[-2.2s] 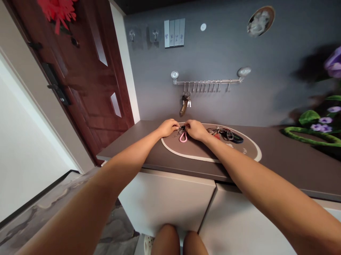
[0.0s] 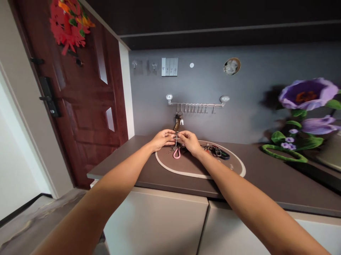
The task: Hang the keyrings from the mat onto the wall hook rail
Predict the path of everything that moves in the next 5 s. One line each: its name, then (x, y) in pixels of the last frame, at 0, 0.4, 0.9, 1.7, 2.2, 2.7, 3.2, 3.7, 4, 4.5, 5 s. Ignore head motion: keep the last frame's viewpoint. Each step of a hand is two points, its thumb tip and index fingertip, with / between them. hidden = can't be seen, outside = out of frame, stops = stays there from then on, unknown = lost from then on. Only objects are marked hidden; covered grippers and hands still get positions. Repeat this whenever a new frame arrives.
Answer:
small keyring with silver keys: (176, 137) (181, 135) (185, 119) (183, 120) (183, 121) (184, 118) stops
keyring with pink loop: (177, 152) (177, 152) (177, 152) (177, 152) (177, 152) (177, 152) (177, 152) (177, 152) (178, 152) (176, 148) (174, 142)
left hand: (175, 135)/(175, 133) (176, 138)/(176, 137) (176, 142)/(177, 145) (176, 142)/(177, 145) (175, 141)/(177, 144) (174, 142)/(176, 142) (176, 148)/(175, 147) (177, 150)/(172, 150) (177, 147)/(173, 147) (174, 137)/(172, 137) (174, 133)/(171, 133)

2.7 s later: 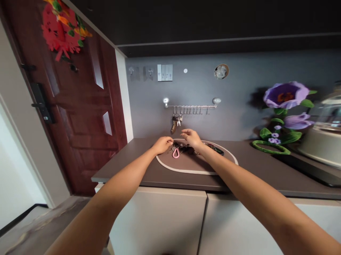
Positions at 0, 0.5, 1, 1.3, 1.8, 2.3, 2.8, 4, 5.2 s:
keyring with pink loop: (176, 152) (176, 152) (176, 152) (177, 152) (174, 148) (173, 143) (177, 142) (180, 143) (186, 126)
left hand: (172, 143)/(175, 142) (175, 148)/(173, 148) (176, 150)/(171, 151) (175, 148)/(172, 148) (173, 138)/(170, 138) (172, 134)/(170, 134) (173, 134)/(171, 134) (174, 136)/(172, 134) (174, 140)/(174, 144)
right hand: (182, 134)/(181, 131) (182, 143)/(179, 141) (181, 142)/(178, 140) (182, 141)/(178, 139) (181, 140)/(178, 138) (178, 136)/(177, 132) (180, 137)/(179, 132) (181, 132)/(180, 133) (188, 117)/(188, 117)

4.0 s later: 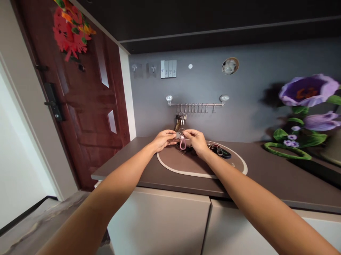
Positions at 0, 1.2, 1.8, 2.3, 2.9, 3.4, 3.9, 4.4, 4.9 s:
keyring with pink loop: (183, 142) (190, 125) stops
left hand: (176, 135)/(175, 133) (177, 140)/(177, 144) (177, 140)/(177, 144) (176, 140)/(176, 144) (175, 142)/(176, 143) (176, 144)/(176, 143) (177, 144)/(179, 146) (176, 144)/(178, 146) (175, 140)/(177, 141)
right hand: (184, 131)/(183, 132) (193, 116)/(192, 116) (193, 112)/(193, 112) (191, 116)/(190, 116) (190, 122)/(189, 119) (189, 138)/(187, 135) (187, 142)/(184, 140) stops

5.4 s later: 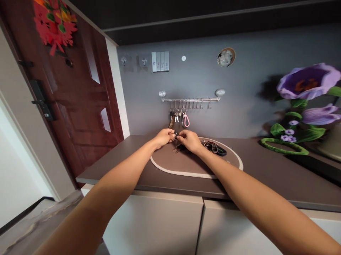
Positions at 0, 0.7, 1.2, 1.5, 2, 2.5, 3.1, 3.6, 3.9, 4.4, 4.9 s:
small keyring with black-headed keys: (176, 135) (178, 133) (179, 134) (180, 133) (181, 133) (186, 130) (187, 111) stops
left hand: (176, 136)/(177, 136) (178, 135)/(180, 134) (177, 134)/(178, 132) (176, 133)/(175, 130) (179, 136)/(179, 134) (178, 138)/(179, 141) (177, 140)/(179, 143) (176, 140)/(179, 143) (176, 139)/(177, 142) (175, 139)/(177, 140) (178, 144)/(179, 141)
right hand: (178, 137)/(178, 136) (179, 135)/(179, 135) (182, 133)/(180, 133) (183, 131)/(181, 131) (184, 128)/(184, 130) (188, 124)/(188, 127) (190, 105)/(187, 108) (190, 108)/(187, 111) (190, 109)/(189, 111) (192, 115)/(191, 114) (190, 134)/(187, 130)

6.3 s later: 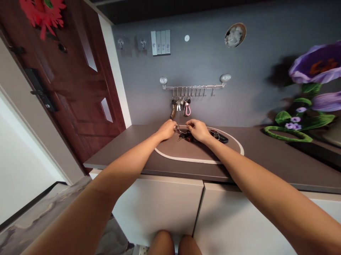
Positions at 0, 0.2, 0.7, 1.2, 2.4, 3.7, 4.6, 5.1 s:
keyring with round silver tag: (178, 129) (179, 127) (180, 123) (182, 122) (187, 123) (195, 100) (195, 105) (193, 104)
left hand: (174, 127)/(176, 129) (175, 125)/(176, 128) (178, 121)/(180, 123) (181, 120)/(183, 123) (184, 124)/(185, 125) (182, 129)/(183, 134) (182, 129)/(182, 133) (184, 132)/(185, 131)
right hand: (188, 126)/(185, 124) (187, 126)/(184, 124) (183, 127)/(183, 125) (185, 124)/(185, 125) (189, 118)/(189, 119) (195, 97)/(195, 94) (195, 103)/(195, 101) (196, 110)/(195, 109)

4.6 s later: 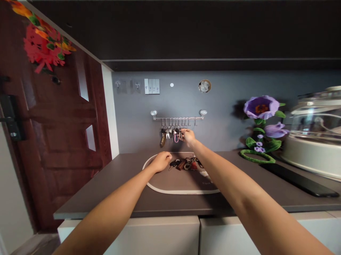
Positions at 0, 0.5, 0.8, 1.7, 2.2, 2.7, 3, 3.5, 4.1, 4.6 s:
bunch of keys with black fob: (174, 164) (174, 164) (174, 164) (174, 164) (176, 163) (174, 158) (173, 155) (173, 154) (175, 153) (178, 158)
left hand: (171, 157)/(172, 161) (173, 160)/(174, 159) (175, 164)/(175, 160) (172, 162)/(174, 162) (171, 157)/(170, 163) (169, 150)/(171, 154) (168, 146)/(170, 149) (169, 144)/(172, 145) (169, 143)/(171, 146) (173, 150)/(174, 151)
right hand: (181, 132)/(181, 130) (183, 138)/(182, 137) (181, 149)/(179, 148) (181, 154)/(178, 153) (181, 154)/(178, 153) (180, 153)/(177, 151) (178, 151)/(176, 149) (175, 151)/(174, 148) (176, 149)/(174, 149) (179, 145)/(179, 147)

